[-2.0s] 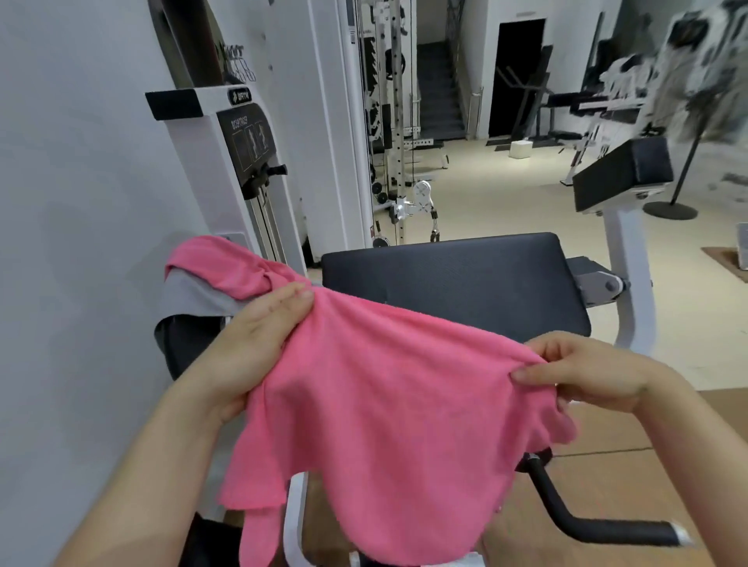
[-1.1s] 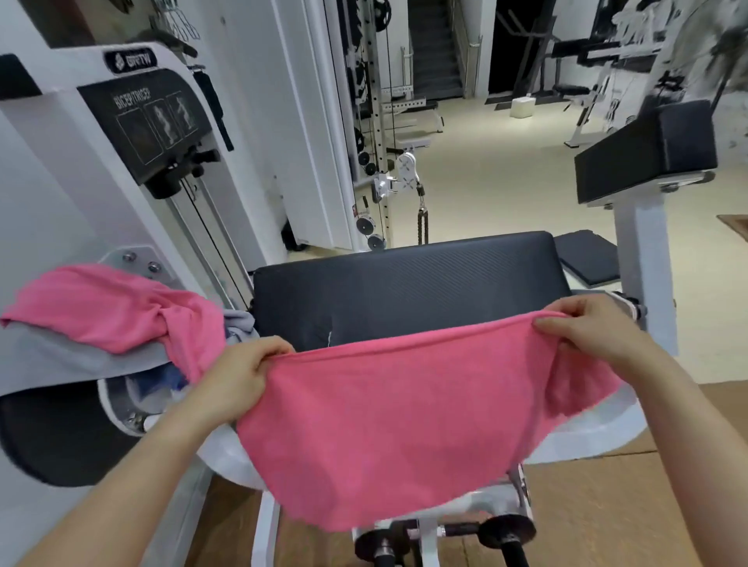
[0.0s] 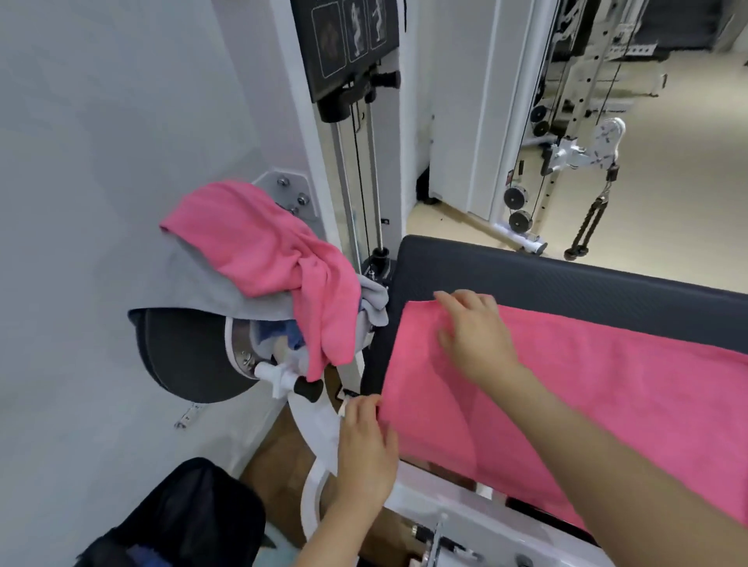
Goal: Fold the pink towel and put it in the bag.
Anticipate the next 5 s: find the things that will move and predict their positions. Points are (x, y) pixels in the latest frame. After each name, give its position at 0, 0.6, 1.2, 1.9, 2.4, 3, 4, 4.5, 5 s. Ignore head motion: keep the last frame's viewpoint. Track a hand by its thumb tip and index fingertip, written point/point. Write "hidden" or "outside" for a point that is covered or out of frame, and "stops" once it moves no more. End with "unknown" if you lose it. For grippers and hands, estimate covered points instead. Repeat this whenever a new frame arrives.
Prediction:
pink towel: (584, 392) (516, 401) (494, 368) (531, 340) (540, 388) (561, 393) (686, 402) (662, 338) (674, 345)
left hand: (391, 418)/(384, 397) (380, 398)/(385, 395) (361, 389)/(363, 359) (401, 374)/(403, 316) (438, 371)/(442, 329) outside outside outside outside
right hand: (446, 325)/(438, 294) (454, 254)/(451, 258) (413, 241)/(430, 239) (409, 285)/(406, 259) (679, 421)/(686, 376) outside outside outside outside

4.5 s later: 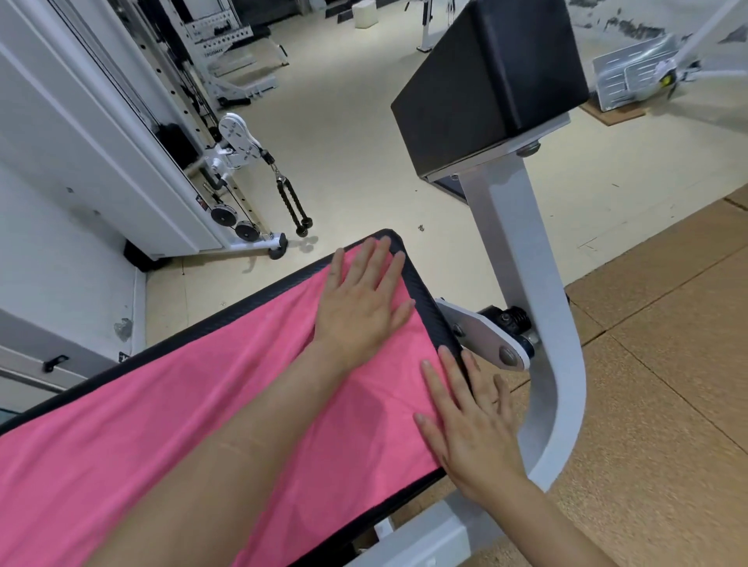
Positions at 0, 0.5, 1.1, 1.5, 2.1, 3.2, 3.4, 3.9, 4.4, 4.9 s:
pink towel: (210, 403) (211, 412) (242, 471) (167, 517) (181, 505) (319, 416) (347, 399) (353, 394) (351, 398) (348, 405)
left hand: (408, 295)/(395, 250) (416, 283)/(410, 236) outside/(24, 566) outside outside (299, 218)/(306, 211) (361, 239)/(368, 241) (385, 237)/(386, 233) (384, 247)/(381, 244) (280, 247)/(289, 237)
right hand: (422, 408)/(428, 359) (447, 405)/(456, 358) (245, 557)/(226, 499) outside outside (454, 446)/(454, 437) (477, 408)/(470, 419) (469, 423)/(470, 430) (474, 416)/(483, 426) (503, 394)/(489, 387)

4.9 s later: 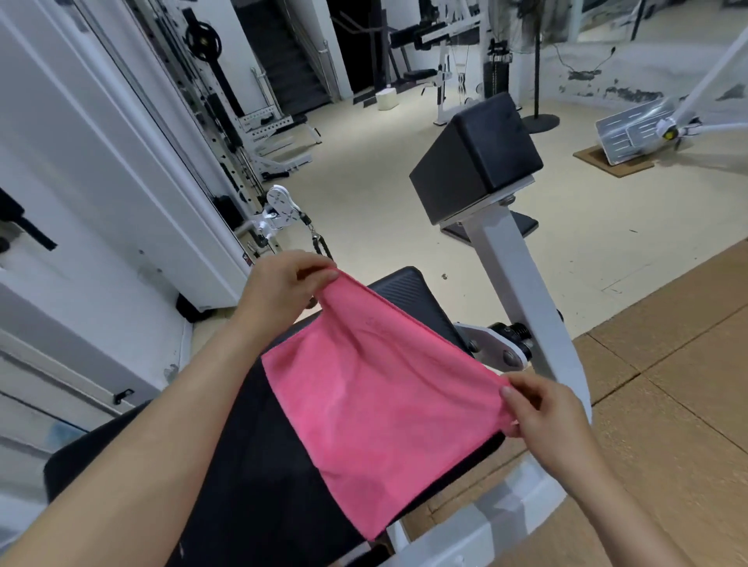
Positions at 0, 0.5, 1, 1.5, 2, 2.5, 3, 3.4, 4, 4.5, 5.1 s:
pink towel: (380, 397) (263, 449) outside (280, 474) (276, 450) (268, 448) (271, 450) (269, 453) (277, 477) (256, 471) (270, 444)
left hand: (330, 273)/(337, 266) outside (44, 493)/(35, 488) (144, 424)/(136, 419) (139, 399)/(139, 391) outside outside outside outside (128, 543)/(129, 531) (152, 448)/(151, 446)
right hand: (505, 387)/(493, 381) (418, 335)/(408, 347) (336, 381)/(318, 374) (318, 333)/(315, 331) (309, 314)/(309, 313) (380, 463)/(382, 451) (381, 489)/(386, 499) (399, 484)/(399, 469) (413, 528)/(392, 518) (359, 419)/(348, 421) (337, 358)/(339, 359)

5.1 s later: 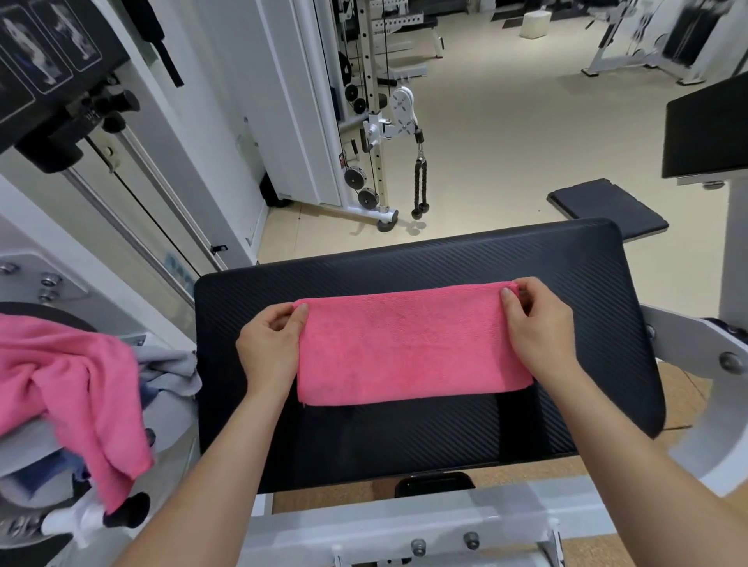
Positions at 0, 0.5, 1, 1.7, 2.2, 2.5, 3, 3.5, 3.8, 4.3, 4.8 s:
pink towel: (409, 345) (411, 343) (411, 344) (407, 349) (379, 375) (371, 378) (407, 358) (418, 360) (421, 366) (420, 356) (424, 374)
left hand: (303, 304)/(301, 302) (388, 334)/(383, 315) (403, 344)/(395, 303) (329, 356)/(318, 356) (273, 383)/(289, 359) (271, 410)/(271, 355) (410, 390)/(409, 316) (442, 401)/(467, 334) (457, 391)/(445, 344) (445, 390)/(441, 339) (408, 368)/(416, 332)
right hand: (507, 288)/(505, 290) (502, 282)/(505, 292) (427, 341)/(430, 298) (429, 339)/(434, 300) (355, 374)/(351, 334) (340, 380)/(342, 339) (409, 353)/(396, 329) (460, 365)/(456, 349) (474, 364)/(467, 361) (448, 375)/(453, 340) (438, 385)/(458, 335)

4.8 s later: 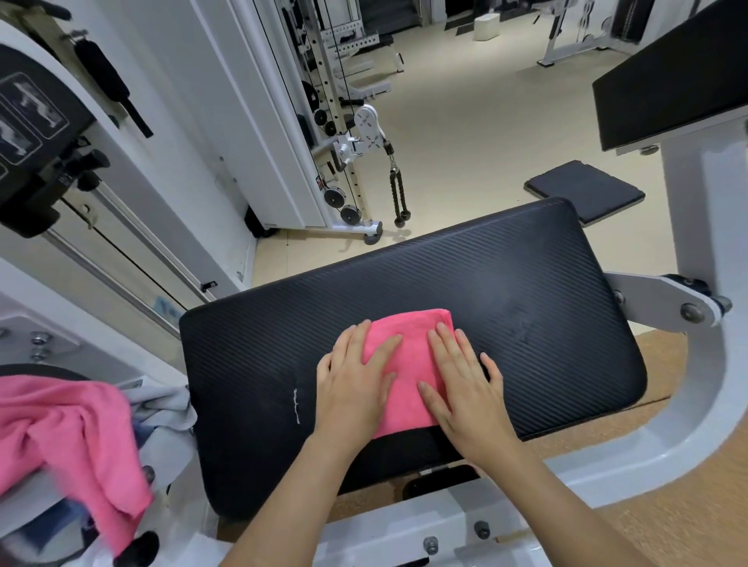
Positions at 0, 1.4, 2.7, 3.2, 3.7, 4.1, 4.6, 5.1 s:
pink towel: (407, 372) (388, 401) (394, 410) (394, 402) (397, 399) (399, 377) outside hidden
left hand: (391, 368)/(395, 333) (369, 462)/(387, 412) (362, 395)/(358, 415) (383, 439)/(388, 402) (374, 423)/(384, 388) (387, 391)/(382, 374) outside/(265, 529) unknown
right hand: (421, 380)/(433, 328) (456, 448)/(423, 437) (421, 380)/(438, 386) (419, 384)/(433, 361) (436, 423)/(409, 377) (405, 390)/(407, 343) (262, 542)/(234, 554) unknown

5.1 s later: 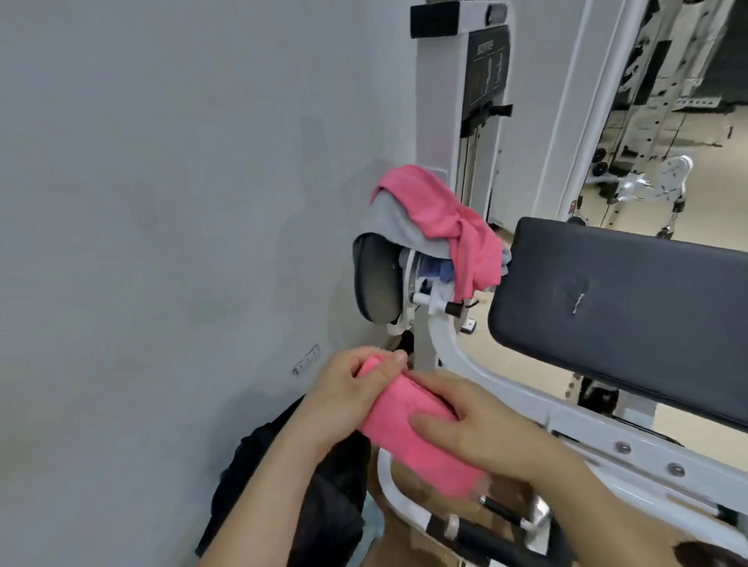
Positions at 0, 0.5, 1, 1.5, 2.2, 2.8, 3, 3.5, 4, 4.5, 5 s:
pink towel: (415, 427) (255, 457) (312, 398) (323, 444) (280, 468) (275, 467) (280, 452) (274, 442) (274, 442) hidden hidden
black bag: (316, 497) (316, 497) (316, 497) (287, 483) (289, 486) (291, 485) (289, 483) (299, 495) stops
left hand: (411, 347)/(414, 363) (227, 419)/(244, 399) (277, 385)/(273, 379) (304, 468)/(294, 464) (277, 489)/(277, 470) (287, 469)/(282, 460) (299, 459)/(292, 448) (290, 471)/(286, 454) (247, 459)/(261, 448) (270, 346)/(292, 339) (437, 233)/(451, 229)
right hand: (408, 413)/(389, 388) (253, 433)/(238, 425) (320, 394)/(310, 380) (332, 441)/(327, 431) (282, 465)/(283, 461) (273, 477)/(272, 468) (288, 457)/(280, 451) (297, 424)/(290, 442) (322, 388)/(314, 388) (364, 322)/(349, 296) (515, 229)/(507, 213)

